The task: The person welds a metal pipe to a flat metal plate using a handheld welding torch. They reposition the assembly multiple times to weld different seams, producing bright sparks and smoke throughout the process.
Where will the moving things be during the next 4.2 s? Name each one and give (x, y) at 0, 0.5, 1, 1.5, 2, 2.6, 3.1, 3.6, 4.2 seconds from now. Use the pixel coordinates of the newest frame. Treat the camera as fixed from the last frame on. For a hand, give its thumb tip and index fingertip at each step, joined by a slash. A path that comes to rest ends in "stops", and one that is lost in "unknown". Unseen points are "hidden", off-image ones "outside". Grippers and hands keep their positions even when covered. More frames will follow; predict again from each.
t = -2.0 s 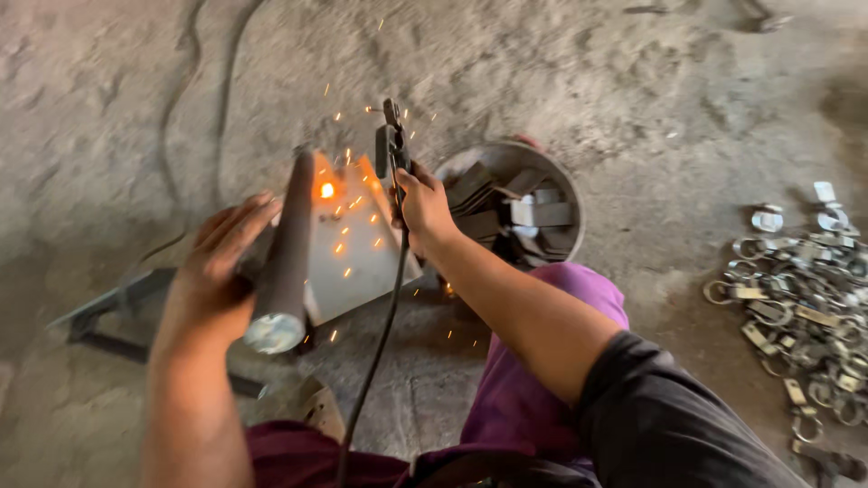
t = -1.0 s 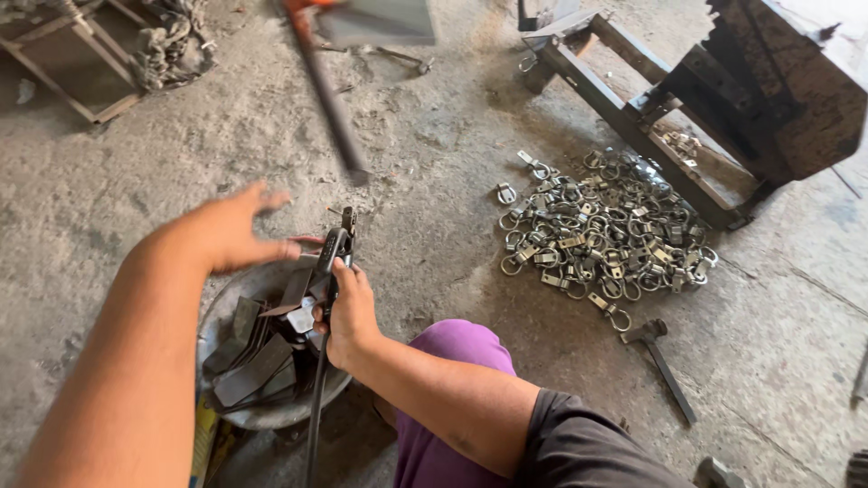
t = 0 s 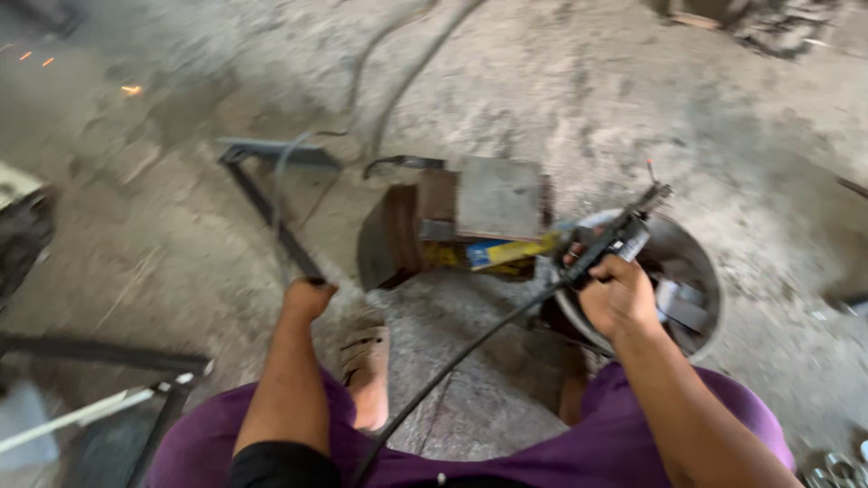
metal pipe and plate assembly: (260, 194) (268, 189) (255, 171) (262, 150) (239, 136) (375, 79) (552, 188) (549, 170) (617, 154)
black welding torch with cable: (613, 239) (594, 224) (610, 192) (618, 182) (622, 195) (619, 198) (732, 231) (632, 217) (589, 184)
left hand: (338, 284)/(322, 282) (334, 275)/(322, 281) (340, 264)/(339, 259) (330, 231)/(335, 226) (148, 47)/(122, 38) outside (558, 156)/(605, 156) (559, 231)/(618, 202) (476, 152)/(474, 135)
right hand: (601, 271)/(599, 238) (581, 244)/(580, 243) (605, 215)/(598, 198) (614, 201)/(606, 189) (617, 209)/(609, 203) (602, 212)/(613, 210) (729, 220)/(716, 216) (625, 211)/(635, 215) (589, 196)/(597, 170)

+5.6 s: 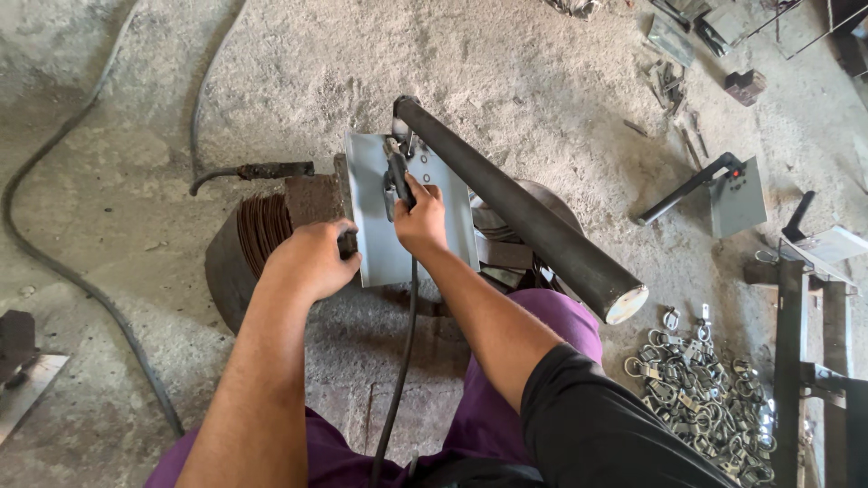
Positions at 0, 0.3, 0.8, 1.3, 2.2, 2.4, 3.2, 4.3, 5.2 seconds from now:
metal pipe and plate assembly: (454, 190) (455, 190) (461, 191) (457, 192) (465, 200) (480, 204) (472, 214) (463, 224) (466, 225)
black welding torch with cable: (399, 180) (402, 179) (413, 175) (411, 182) (408, 193) (427, 197) (421, 206) (409, 214) (412, 211)
left hand: (359, 259)/(354, 229) (364, 277)/(359, 244) (373, 287)/(368, 267) (385, 301)/(382, 281) (392, 308)/(397, 293) (396, 308)/(402, 289) (396, 313)/(403, 285) (378, 311)/(393, 294) (386, 332)/(377, 320)
right hand: (402, 202)/(409, 175) (406, 202)/(411, 176) (420, 203)/(429, 176) (419, 199)/(425, 179) (419, 215)/(420, 189) (432, 216)/(438, 190) (425, 224)/(430, 199) (414, 228)/(419, 202) (418, 231)/(421, 210)

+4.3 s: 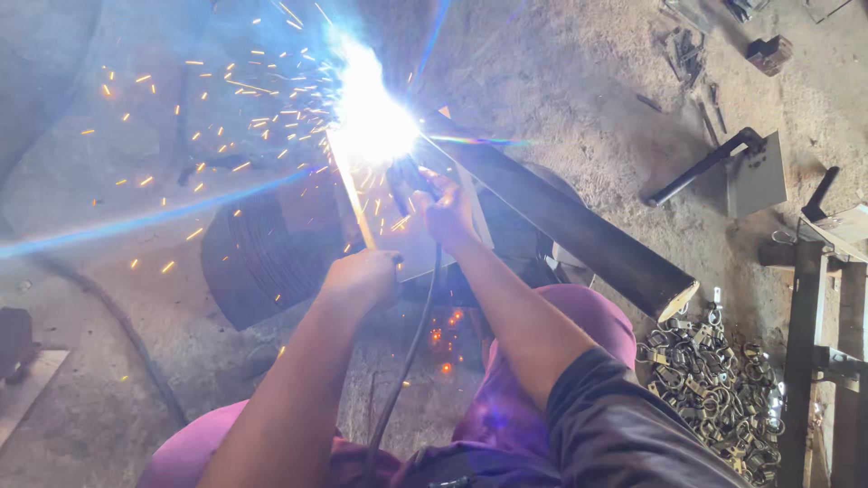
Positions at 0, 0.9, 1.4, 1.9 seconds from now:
left hand: (387, 278)/(400, 260) (397, 299)/(386, 287) (392, 299)/(384, 287) (377, 304)/(369, 294)

